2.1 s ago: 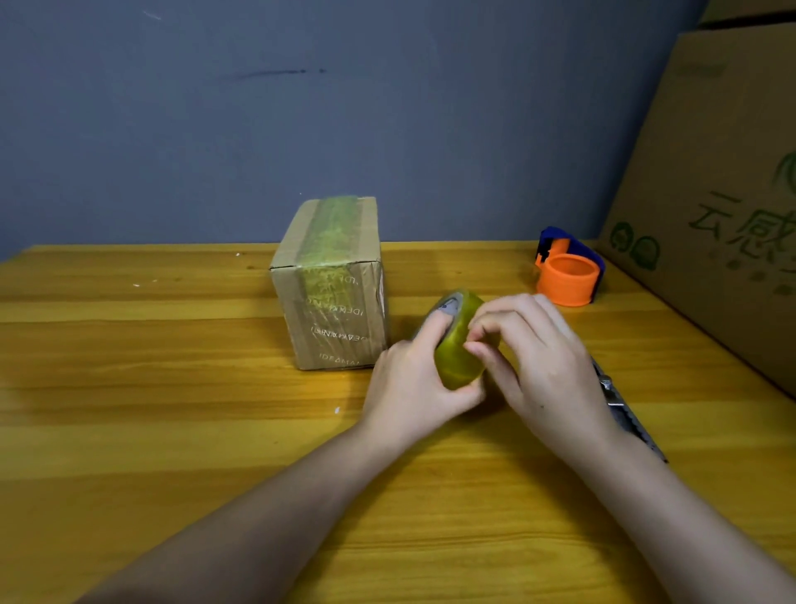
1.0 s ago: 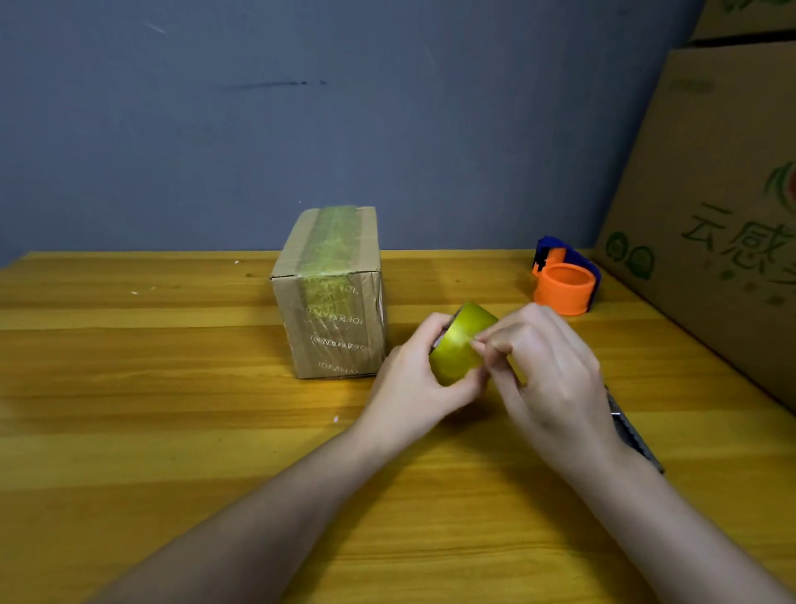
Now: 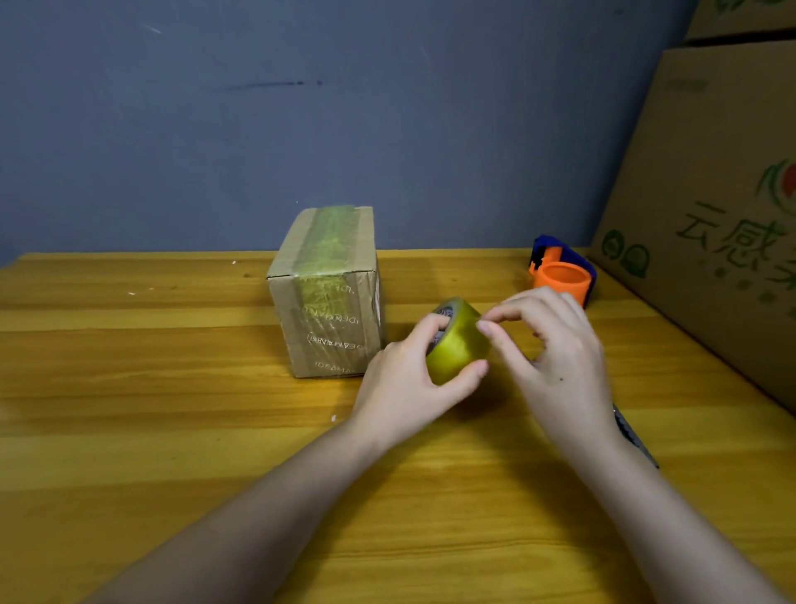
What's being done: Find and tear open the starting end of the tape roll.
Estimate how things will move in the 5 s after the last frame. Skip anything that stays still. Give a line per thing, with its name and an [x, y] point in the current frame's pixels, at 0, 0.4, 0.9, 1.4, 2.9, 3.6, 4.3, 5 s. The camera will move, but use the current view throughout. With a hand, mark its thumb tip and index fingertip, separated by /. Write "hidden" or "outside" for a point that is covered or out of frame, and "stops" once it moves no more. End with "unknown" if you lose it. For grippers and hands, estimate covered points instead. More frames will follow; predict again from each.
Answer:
yellowish clear tape roll: [456, 342] [464, 347] [461, 348] [466, 352] [431, 368] [397, 367] [405, 385] [405, 389]
left hand: [487, 362]/[462, 331] [483, 355]/[473, 344] [489, 320]/[478, 343] [480, 323]/[484, 346] [442, 229]/[436, 231] [400, 215]/[394, 222] [392, 217]/[381, 245] [395, 227]/[388, 252]
right hand: [483, 318]/[484, 318] [508, 308]/[510, 313] [492, 313]/[494, 319] [517, 242]/[521, 256] [442, 206]/[443, 212] [434, 230]/[451, 210] [444, 249]/[456, 245] [433, 256]/[432, 236]

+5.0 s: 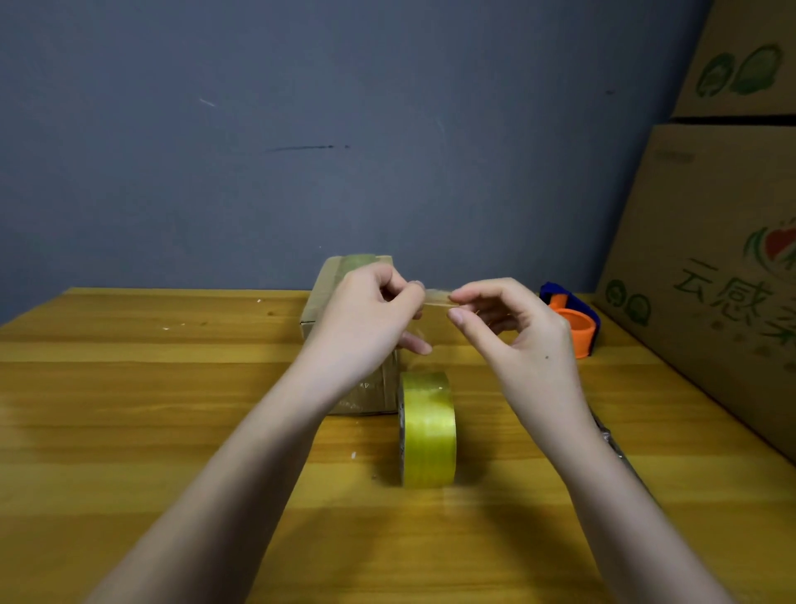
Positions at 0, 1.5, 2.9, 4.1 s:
yellowish clear tape roll: [427, 430] [428, 426] [436, 430] [448, 417]
left hand: [419, 284]/[413, 306] [450, 305]/[452, 301] [401, 312]/[399, 345] [463, 393]/[473, 413]
right hand: [453, 311]/[451, 294] [453, 304]/[453, 305] [454, 302]/[453, 311] [478, 332]/[476, 342]

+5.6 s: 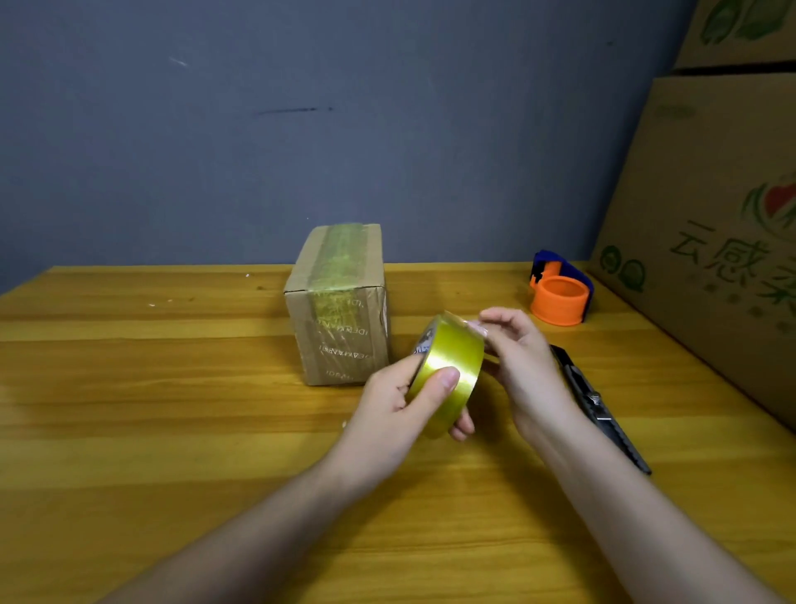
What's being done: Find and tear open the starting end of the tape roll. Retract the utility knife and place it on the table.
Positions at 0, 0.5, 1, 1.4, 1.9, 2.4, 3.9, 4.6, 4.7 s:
yellowish clear tape roll: [446, 371] [420, 358] [439, 392] [462, 417] [470, 432] [476, 436] [485, 298] [488, 305] [488, 305]
black and silver utility knife: [599, 410] [599, 410] [599, 410] [599, 410] [599, 410] [599, 410] [599, 410] [599, 410] [612, 420]
left hand: [459, 368]/[465, 387] [454, 409]/[455, 337] [480, 436]/[459, 383] [481, 477]/[470, 428] [487, 489]/[482, 435] [470, 514]/[471, 463] [488, 323]/[497, 296] [551, 391]/[555, 367] [566, 402]/[563, 369]
right hand: [468, 322]/[474, 314] [408, 338]/[408, 291] [443, 305]/[411, 329] [441, 313]/[417, 358] [445, 322]/[427, 375] [466, 304]/[432, 336] [521, 287]/[519, 289] [568, 361]/[606, 383] [565, 381]/[615, 399]

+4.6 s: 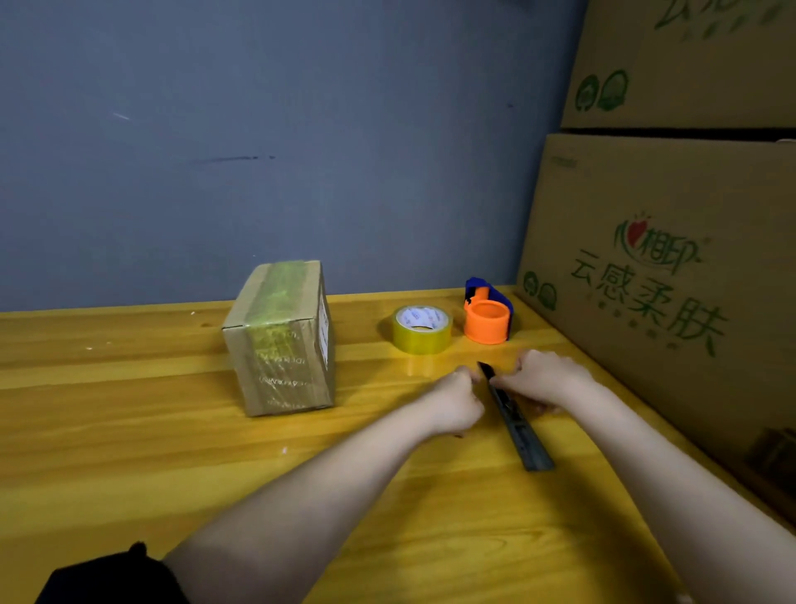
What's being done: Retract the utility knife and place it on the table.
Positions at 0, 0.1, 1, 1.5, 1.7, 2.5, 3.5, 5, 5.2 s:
black and silver utility knife: [516, 421] [517, 421] [407, 348] [382, 345] [384, 346] [369, 359] [371, 361] [376, 334] [377, 338]
left hand: [473, 402]/[478, 380] [484, 410]/[484, 381] [421, 364]/[421, 360] [381, 360]/[384, 387] [384, 368]/[386, 389] [386, 387]/[402, 372] [389, 404]/[394, 372] [372, 351]/[376, 345] [369, 353]/[370, 352]
right hand: [487, 374]/[519, 390] [485, 391]/[525, 404] [399, 336]/[406, 333] [381, 347]/[376, 355] [377, 350]/[378, 362] [365, 369]/[358, 356] [360, 387]/[361, 355] [371, 338]/[379, 335] [376, 343]/[380, 344]

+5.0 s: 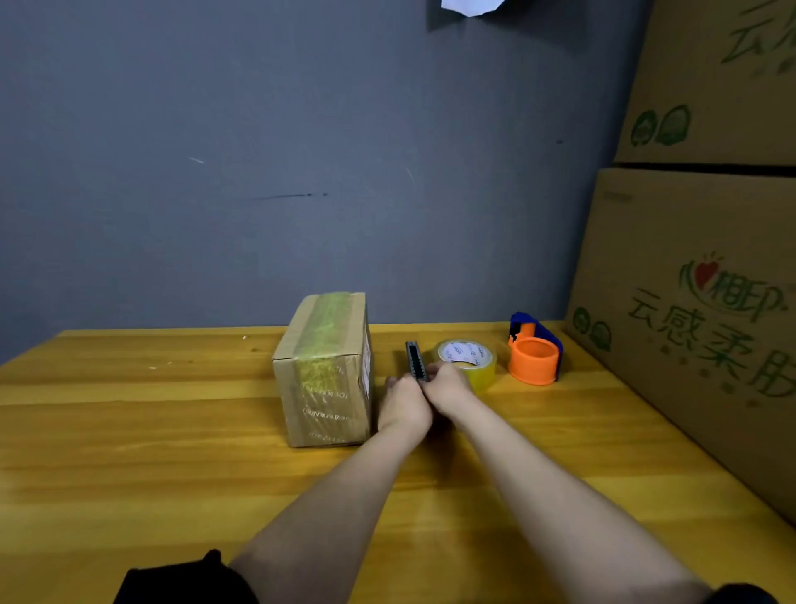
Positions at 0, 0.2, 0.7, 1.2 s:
left hand: [413, 387]/[417, 380] [410, 388]/[410, 386] [401, 382]/[396, 384] [408, 395]/[404, 383]
right hand: [412, 374]/[421, 370] [417, 378]/[421, 379] [420, 384]/[416, 386] [430, 378]/[424, 389]

